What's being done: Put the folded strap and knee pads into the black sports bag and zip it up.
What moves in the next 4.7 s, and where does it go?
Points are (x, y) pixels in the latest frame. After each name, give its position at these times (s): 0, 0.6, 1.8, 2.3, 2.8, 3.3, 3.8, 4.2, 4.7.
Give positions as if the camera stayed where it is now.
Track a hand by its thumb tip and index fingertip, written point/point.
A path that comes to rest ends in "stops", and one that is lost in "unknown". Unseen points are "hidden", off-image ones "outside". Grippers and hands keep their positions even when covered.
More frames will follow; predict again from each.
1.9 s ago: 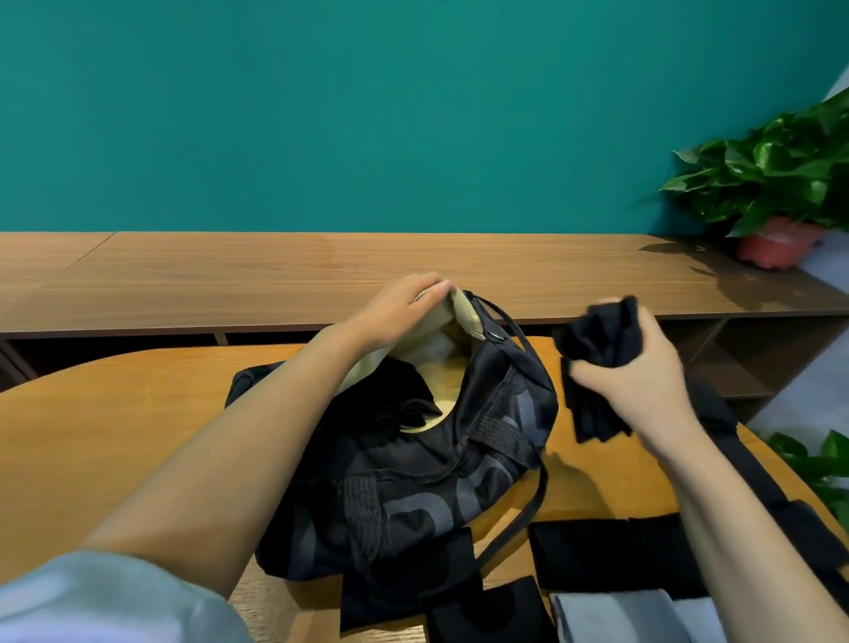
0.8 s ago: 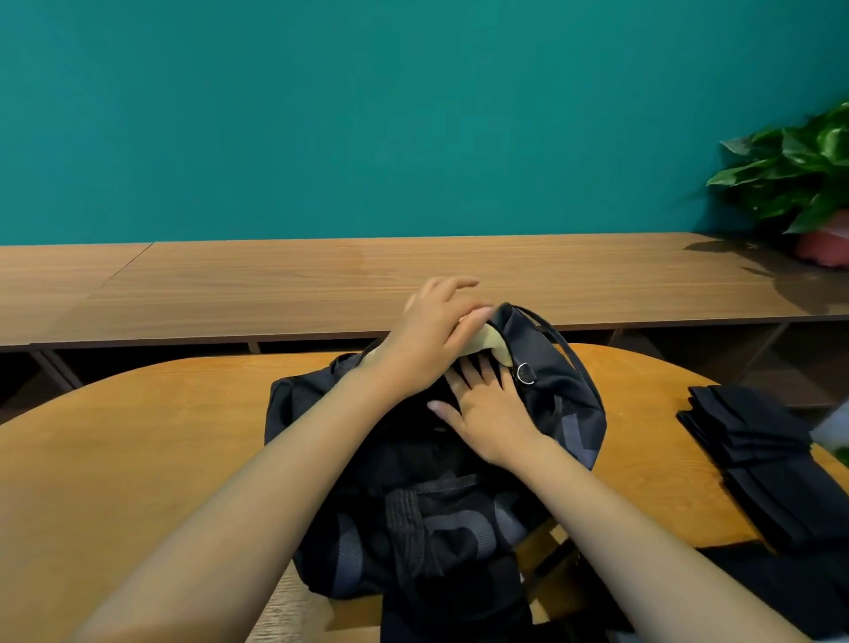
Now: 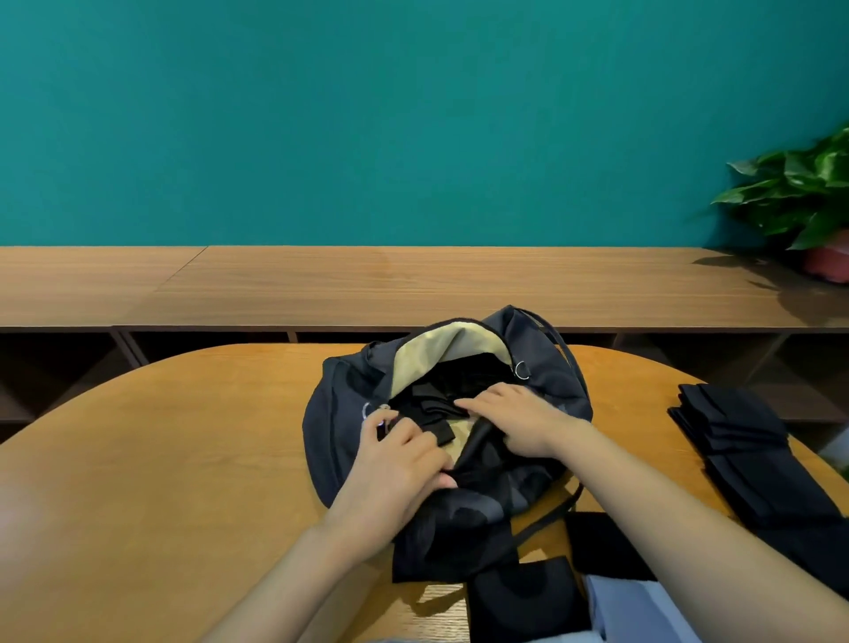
black sports bag: (444, 424) (446, 431) (445, 434) (436, 427) (425, 432) (428, 432) (442, 428) (444, 434) (445, 441)
stack of folded black straps: (772, 485) (772, 485) (772, 485) (772, 485) (800, 491) (656, 475) (651, 481) (602, 401) (429, 394)
left hand: (458, 470)/(443, 472) (410, 466)/(376, 453) (426, 414)/(393, 360) (459, 403)/(432, 357) (511, 421)/(496, 396) (499, 424)/(490, 404) (428, 439)/(420, 428) (420, 451)/(415, 461) (413, 499)/(413, 474)
right hand: (508, 426)/(457, 396) (552, 458)/(580, 470) (491, 405)/(480, 356) (547, 412)/(533, 383) (681, 453)/(759, 425) (636, 460)/(648, 403) (618, 484)/(649, 467) (567, 381)/(610, 365) (426, 366)/(444, 362)

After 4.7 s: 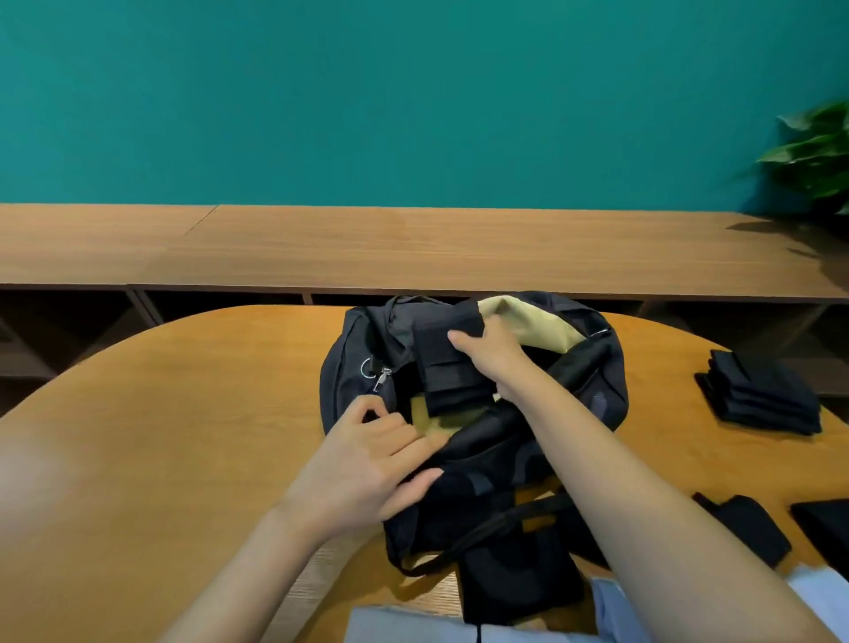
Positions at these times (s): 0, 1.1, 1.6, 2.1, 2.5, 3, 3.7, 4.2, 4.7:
black sports bag: (471, 404) (463, 397) (451, 400) (447, 400) (447, 399) (458, 400) (470, 400) (469, 401) (436, 400)
stack of folded black straps: (451, 358) (429, 381) (429, 381) hidden hidden hidden hidden hidden hidden
stack of folded black straps: (760, 391) (760, 391) (760, 391) (737, 381) (671, 412) (665, 399) (435, 395) (400, 393) hidden
left hand: (438, 462)/(437, 436) (439, 425)/(423, 432) (489, 386)/(475, 346) (490, 392)/(476, 351) (491, 393)/(476, 353) (458, 401)/(448, 387) (427, 446)/(426, 457) (494, 388)/(495, 367) (451, 394)/(449, 402)
right hand: (448, 329)/(466, 326) (510, 441)/(498, 421) (619, 371)/(610, 341) (689, 378)/(707, 376) (660, 407)/(709, 378) (641, 407)/(698, 393) (412, 407)/(448, 382) (496, 369)/(505, 340) (532, 414)/(546, 416)

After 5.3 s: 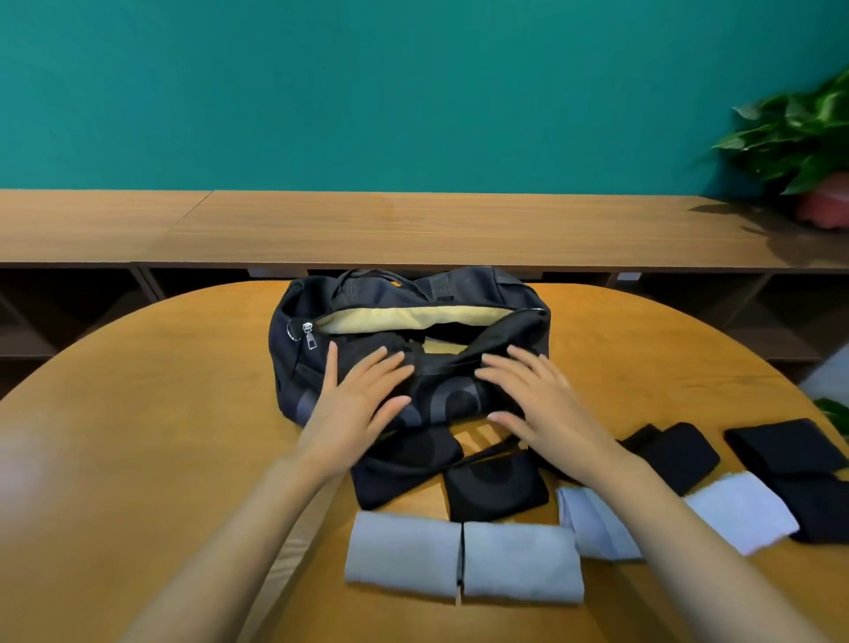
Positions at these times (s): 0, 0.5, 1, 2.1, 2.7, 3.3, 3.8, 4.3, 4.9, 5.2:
folded light grey knee pad: (403, 553) (412, 529) (401, 536) (404, 536) (463, 611) (492, 495) (451, 322) hidden hidden hidden
folded light grey knee pad: (523, 561) (497, 545) (458, 575) (458, 575) (489, 613) (519, 473) (456, 298) hidden hidden hidden
folded light grey knee pad: (597, 525) (597, 525) (597, 525) (517, 553) (453, 560) (500, 434) (437, 289) (457, 358) (433, 339) (428, 334)
left hand: (406, 395)/(413, 365) (410, 585)/(416, 535) (423, 575)/(393, 523) (415, 580)/(391, 511) (456, 579)/(397, 517) (484, 412)/(462, 373) (464, 404)/(448, 399) (453, 343)/(452, 350) (464, 364)/(476, 362) (457, 363)/(473, 352)
right hand: (488, 411)/(473, 366) (492, 591)/(469, 530) (515, 540)/(503, 499) (524, 572)/(541, 514) (513, 553)/(499, 524) (482, 451)/(492, 397) (431, 286)/(436, 277) (461, 319)/(470, 290) (491, 336)/(476, 306) (487, 283)/(495, 273)

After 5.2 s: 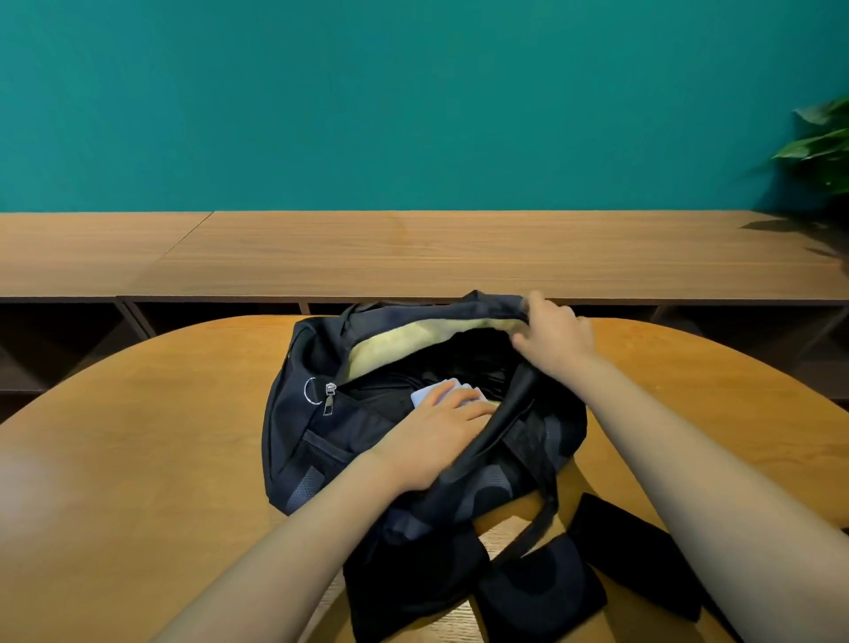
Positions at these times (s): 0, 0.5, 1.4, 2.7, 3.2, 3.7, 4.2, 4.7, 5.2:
black sports bag: (424, 414) (416, 420) (416, 434) stops
black knee pad with grey ring: (415, 581) (415, 581) (421, 596) outside (707, 464) (727, 489) stops
black knee pad with grey ring: (537, 591) (537, 591) outside (670, 511) (711, 545) stops
folded plain black pad: (634, 554) (634, 554) (634, 554) (634, 554) (634, 554) (636, 573) (718, 641) stops
folded plain black pad: (779, 586) (779, 586) (779, 586) (779, 586) (779, 586) (779, 586) (755, 614) (798, 623) (798, 623)
folded light grey knee pad: (444, 395) (441, 414) (463, 452) stops
folded light grey knee pad: outside outside outside outside outside outside outside (582, 485) (420, 402)
left hand: (481, 439)/(500, 418) (467, 409)/(463, 419) outside/(408, 640) outside (699, 458)/(676, 437) (710, 617)/(718, 582) outside (594, 486)/(597, 467) (392, 459)/(359, 496)
right hand: (516, 330)/(525, 316) (537, 457)/(547, 469) outside/(542, 622) (658, 561)/(634, 524) (705, 613)/(678, 577) outside/(806, 618) outside (597, 492)/(631, 428) (404, 404)/(418, 352)

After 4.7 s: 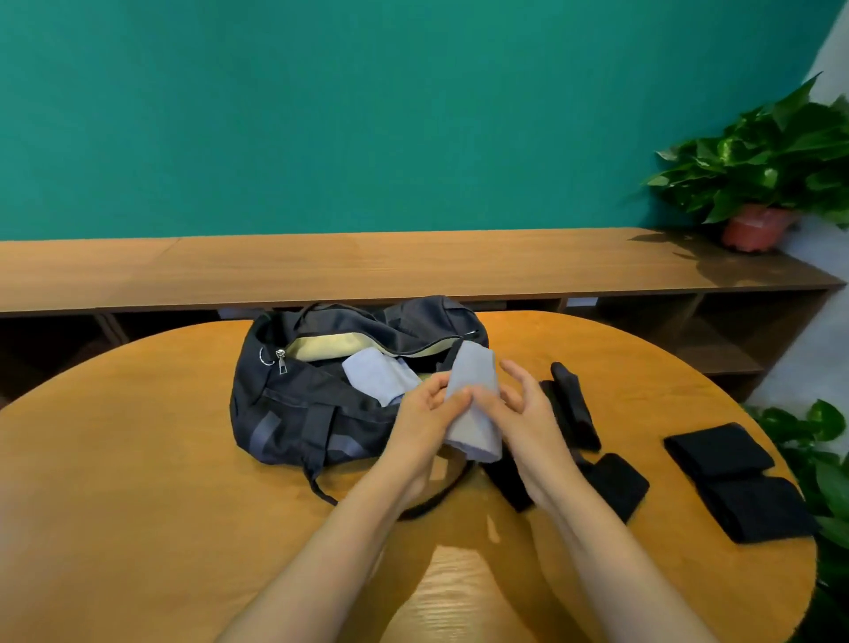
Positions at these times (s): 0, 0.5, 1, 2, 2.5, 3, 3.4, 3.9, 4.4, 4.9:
black sports bag: (353, 384) (361, 380) (363, 384) (366, 526) (370, 510) (367, 531) (356, 516) stops
folded light grey knee pad: (474, 402) (363, 366) (365, 367) (377, 524) (376, 507) (381, 491) (333, 477) (332, 484) (347, 493) (347, 493)
left hand: (471, 390)/(476, 381) (337, 390)/(315, 426) (400, 392)/(398, 373) (370, 466)/(366, 447) (357, 412)/(354, 374) (461, 546)/(475, 531) (398, 531)/(380, 544) (399, 516)/(397, 522) (383, 440)/(391, 424) (345, 365)/(352, 368)
right hand: (470, 389)/(499, 355) (350, 364)/(362, 329) (475, 426)/(490, 393) (428, 492)/(406, 420) (444, 368)/(429, 336) (485, 559)/(474, 541) (489, 556)/(499, 558) (407, 618)/(417, 571) (437, 495)/(431, 484) (462, 452)/(458, 414)

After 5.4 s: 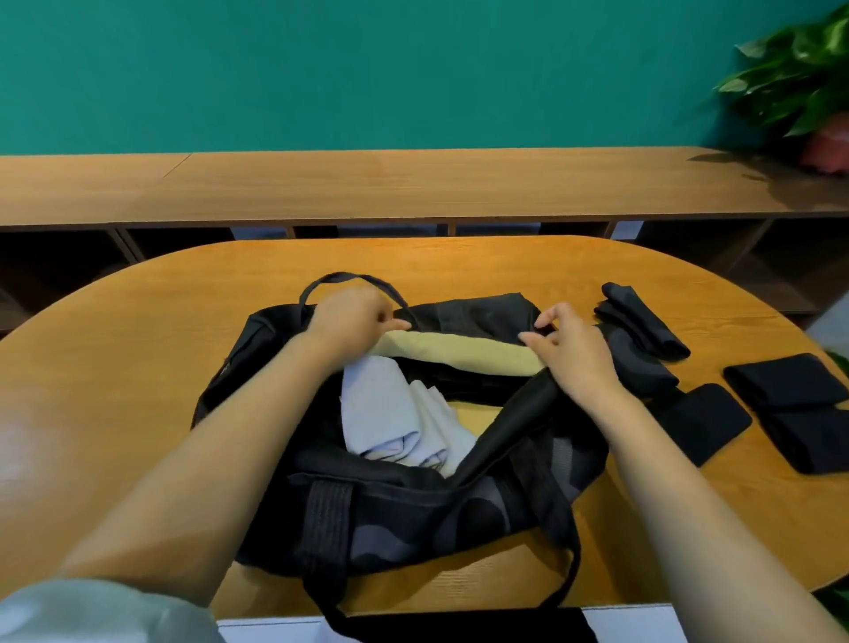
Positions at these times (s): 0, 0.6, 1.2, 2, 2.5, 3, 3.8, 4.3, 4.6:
black knee pad with grey ring: (643, 321) (643, 321) (643, 321) (643, 321) (643, 321) (643, 321) (632, 309) (640, 312) (618, 327)
folded plain black pad: (700, 422) (700, 422) (700, 422) (662, 443) (454, 409) (482, 418) (469, 392) stops
folded light grey knee pad: (379, 407) (374, 403) (336, 409) (333, 415) (326, 421) (344, 404) stops
left hand: (395, 326)/(376, 334) (517, 426)/(454, 338) (473, 412)/(456, 343) (463, 421)/(442, 354) (399, 372)/(395, 327) (471, 409)/(466, 354) (457, 384)/(448, 330) stops
right hand: (520, 335)/(535, 330) (514, 466)/(504, 458) (564, 473)/(548, 453) (676, 477)/(669, 420) (444, 419)/(449, 376) (520, 454)/(495, 416) (629, 333)/(653, 312) (647, 340)/(663, 309) (611, 350)/(635, 325)

